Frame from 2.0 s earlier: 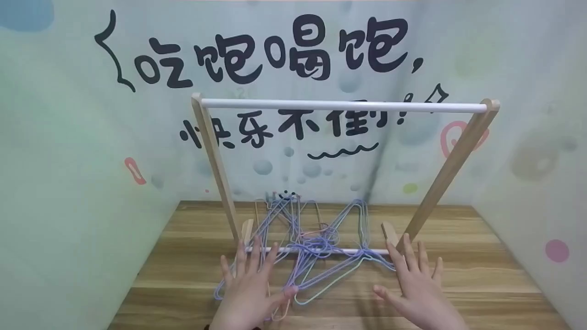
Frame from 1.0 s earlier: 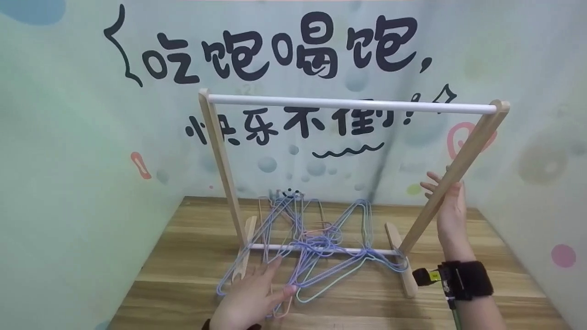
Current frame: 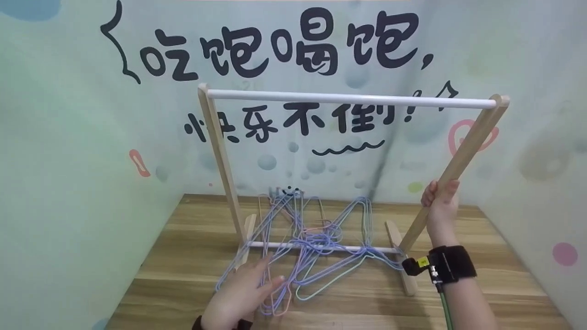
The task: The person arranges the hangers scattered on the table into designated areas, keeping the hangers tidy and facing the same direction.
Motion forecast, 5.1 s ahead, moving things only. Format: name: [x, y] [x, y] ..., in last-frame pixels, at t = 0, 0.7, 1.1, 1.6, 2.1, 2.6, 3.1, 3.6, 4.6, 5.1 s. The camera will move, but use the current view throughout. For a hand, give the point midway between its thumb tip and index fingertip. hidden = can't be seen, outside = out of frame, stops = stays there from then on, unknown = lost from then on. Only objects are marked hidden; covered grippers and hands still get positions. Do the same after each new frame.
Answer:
blue wire hanger: [261, 231] [261, 231] [262, 232] [265, 228] [267, 218] [251, 194] [229, 170] [224, 171] [224, 175] [227, 175]
left hand: [276, 258] [245, 272] [245, 269] [248, 258] [219, 248] [192, 260] [174, 238] [178, 229] [182, 230] [187, 229]

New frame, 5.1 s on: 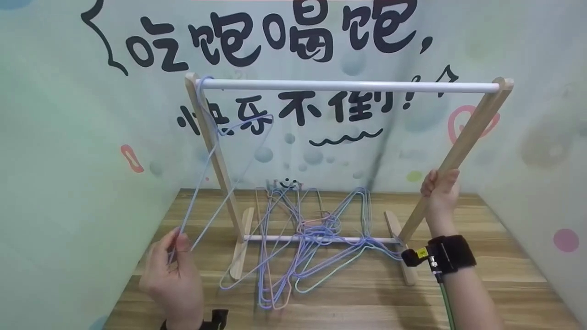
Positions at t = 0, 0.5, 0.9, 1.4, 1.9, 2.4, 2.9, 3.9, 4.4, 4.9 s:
blue wire hanger: [271, 238] [271, 238] [271, 238] [271, 238] [271, 238] [271, 238] [272, 237] [278, 231] [286, 225] [290, 225]
left hand: [180, 225] [181, 229] [170, 249] [221, 271] [251, 249] [244, 255] [247, 268] [247, 258] [242, 260] [229, 266]

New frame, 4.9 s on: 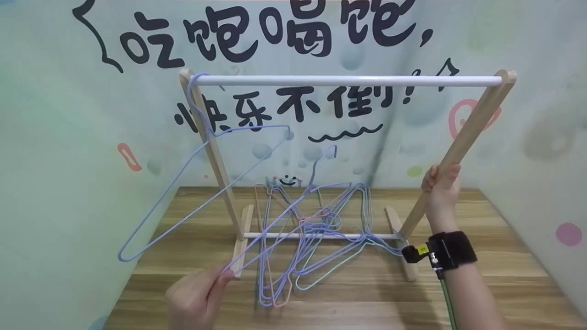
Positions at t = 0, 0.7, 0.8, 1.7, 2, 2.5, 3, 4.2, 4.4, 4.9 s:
blue wire hanger: [287, 224] [248, 177] [239, 167] [239, 171] [239, 171] [239, 171] [238, 171] [232, 173] stops
left hand: [227, 265] [190, 245] [185, 239] [189, 228] [191, 228] [196, 226] [196, 227] [227, 243] [241, 248] [278, 258]

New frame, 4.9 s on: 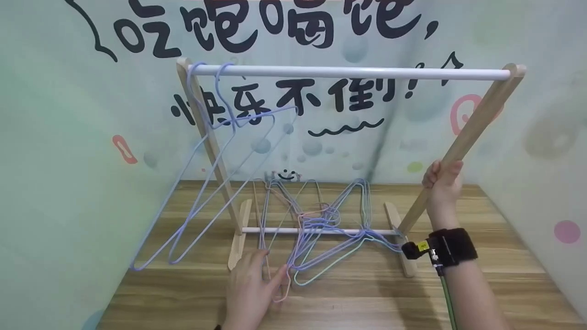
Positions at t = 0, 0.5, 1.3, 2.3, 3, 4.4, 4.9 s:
pink wire hanger: [278, 232] [278, 232] [277, 232] [272, 236] [281, 231] [280, 218] [271, 202]
left hand: [277, 254] [289, 270] [278, 273] [267, 271] [259, 270] [234, 282] unknown

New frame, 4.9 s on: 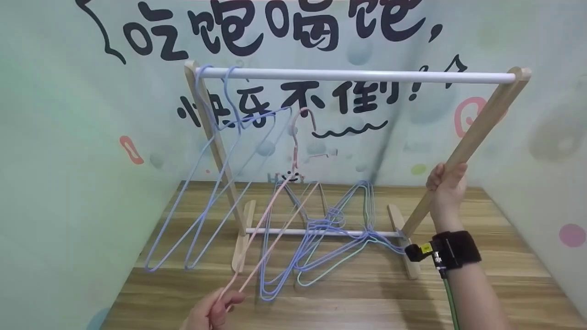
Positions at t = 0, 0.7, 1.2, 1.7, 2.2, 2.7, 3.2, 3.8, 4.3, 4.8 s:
pink wire hanger: [278, 202] [264, 179] [254, 169] [253, 154] [258, 157] [262, 163] stops

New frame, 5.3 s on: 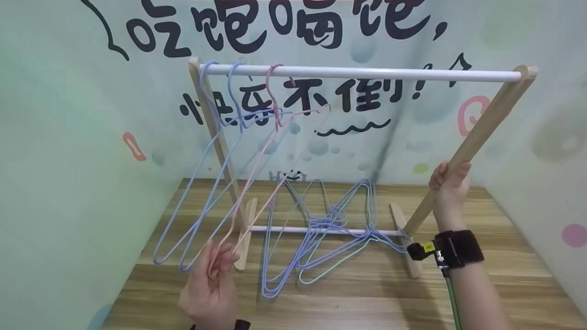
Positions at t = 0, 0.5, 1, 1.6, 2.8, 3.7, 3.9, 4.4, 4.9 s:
blue wire hanger: [287, 232] [287, 232] [287, 232] [287, 232] [288, 230] [288, 226] [287, 224] [282, 217] [286, 217]
left hand: [220, 243] [214, 251] [244, 254] [283, 267] [278, 275] [277, 271] [277, 266] [274, 260] [269, 258]

